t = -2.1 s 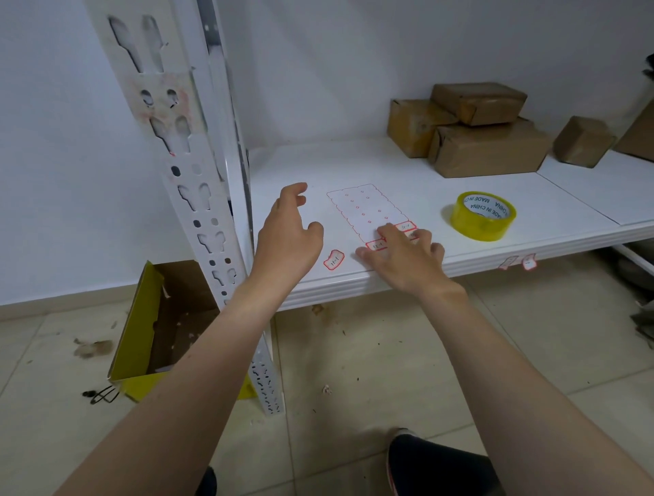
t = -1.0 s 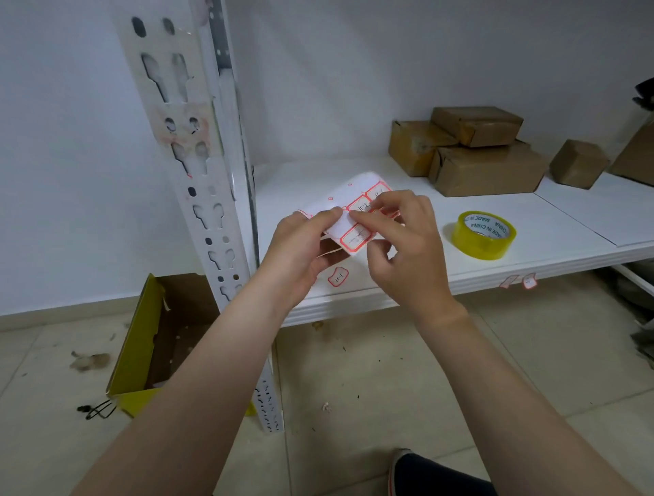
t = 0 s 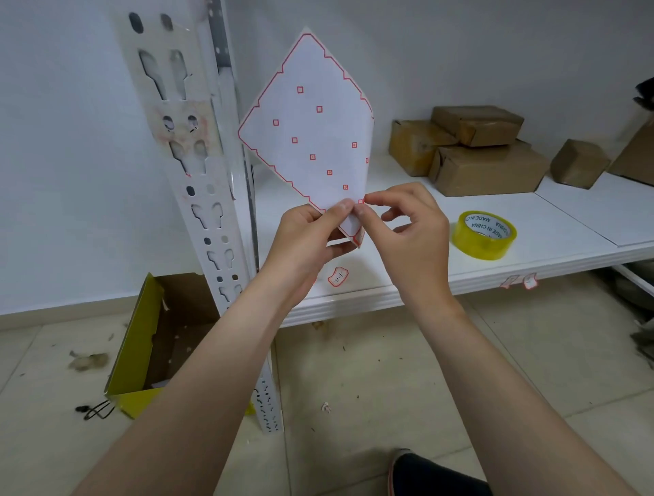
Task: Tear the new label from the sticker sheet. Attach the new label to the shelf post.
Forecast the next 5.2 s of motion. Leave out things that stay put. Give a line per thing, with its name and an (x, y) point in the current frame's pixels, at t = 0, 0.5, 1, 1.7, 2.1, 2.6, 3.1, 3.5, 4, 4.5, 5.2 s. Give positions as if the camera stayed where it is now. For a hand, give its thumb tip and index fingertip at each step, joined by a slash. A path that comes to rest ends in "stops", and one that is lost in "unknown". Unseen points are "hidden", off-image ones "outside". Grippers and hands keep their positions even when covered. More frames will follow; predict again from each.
white sticker sheet with red outlines: (312, 133) (326, 141) (332, 159) (327, 174) (349, 194) (372, 237) (376, 242) (345, 225) stops
red-bordered label marked 7-11: hidden hidden (370, 198) (373, 207) (388, 208) (400, 219) (385, 229) (356, 182) (231, 81) (181, 48) (174, 105)
left hand: (345, 205)/(359, 217) (345, 201)/(355, 215) (342, 200)/(348, 207) (326, 203)/(329, 198) (327, 212)/(329, 209) (349, 238)/(355, 235) (362, 228)/(357, 223) (336, 170)/(355, 173) (207, 74)/(238, 73) (176, 88)/(193, 66) (151, 104)/(159, 110)
right hand: (359, 201)/(367, 195) (364, 204)/(362, 206) (371, 201)/(368, 205) (385, 196)/(383, 202) (404, 200)/(395, 207) (415, 222)/(406, 225) (396, 233)/(387, 238) (367, 180)/(359, 185) (266, 69)/(257, 83) (204, 66)/(192, 80) (195, 92)/(185, 90)

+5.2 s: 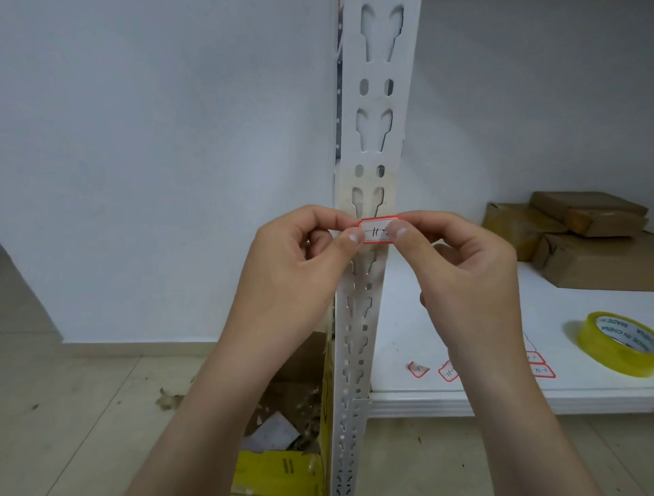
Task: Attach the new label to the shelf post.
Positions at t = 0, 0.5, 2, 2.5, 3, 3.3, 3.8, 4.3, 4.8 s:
red-bordered label marked 7-11: (377, 230) (372, 207) (373, 189) stops
left hand: (357, 227)/(365, 234) (347, 200)/(358, 207) (362, 173)/(359, 183) (367, 171)/(365, 185) (367, 170)/(364, 187) (367, 169)/(363, 184) (368, 167)/(362, 186) (351, 165)/(354, 188) (359, 162)/(342, 139)
right hand: (396, 221)/(391, 220) (394, 205)/(393, 213) (382, 182)/(387, 196) (386, 182)/(389, 196) (385, 178)/(391, 194) (396, 173)/(405, 196) (379, 168)/(415, 152) (380, 168)/(411, 154) (388, 168)/(396, 169)

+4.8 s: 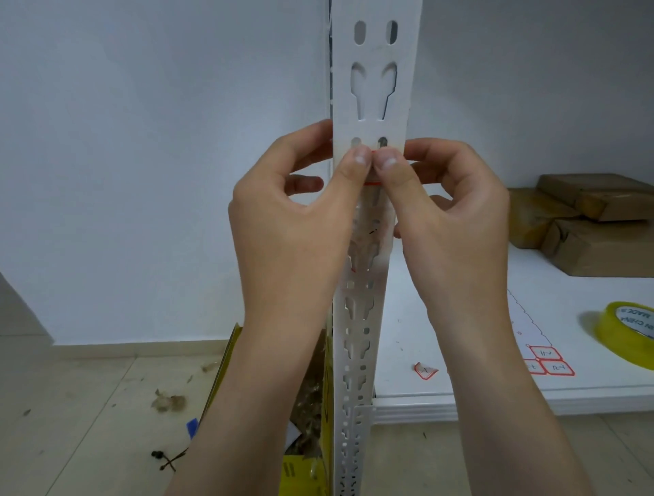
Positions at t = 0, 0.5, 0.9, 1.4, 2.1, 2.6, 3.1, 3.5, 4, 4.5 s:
left hand: (355, 134)/(333, 107) (335, 138)/(326, 117) (337, 139)/(325, 119) (340, 156)/(324, 125) (351, 165)/(324, 124) (345, 172)/(324, 122) (354, 159)/(326, 123) (333, 149)/(324, 129) (332, 150)/(324, 129) (340, 174)/(331, 124)
right hand: (391, 141)/(399, 144) (405, 143)/(396, 149) (399, 147)/(396, 147) (394, 154)/(398, 147) (383, 166)/(399, 147) (384, 173)/(393, 167) (378, 155)/(395, 168) (389, 144)/(394, 178) (393, 148)/(395, 187) (389, 175)/(391, 177)

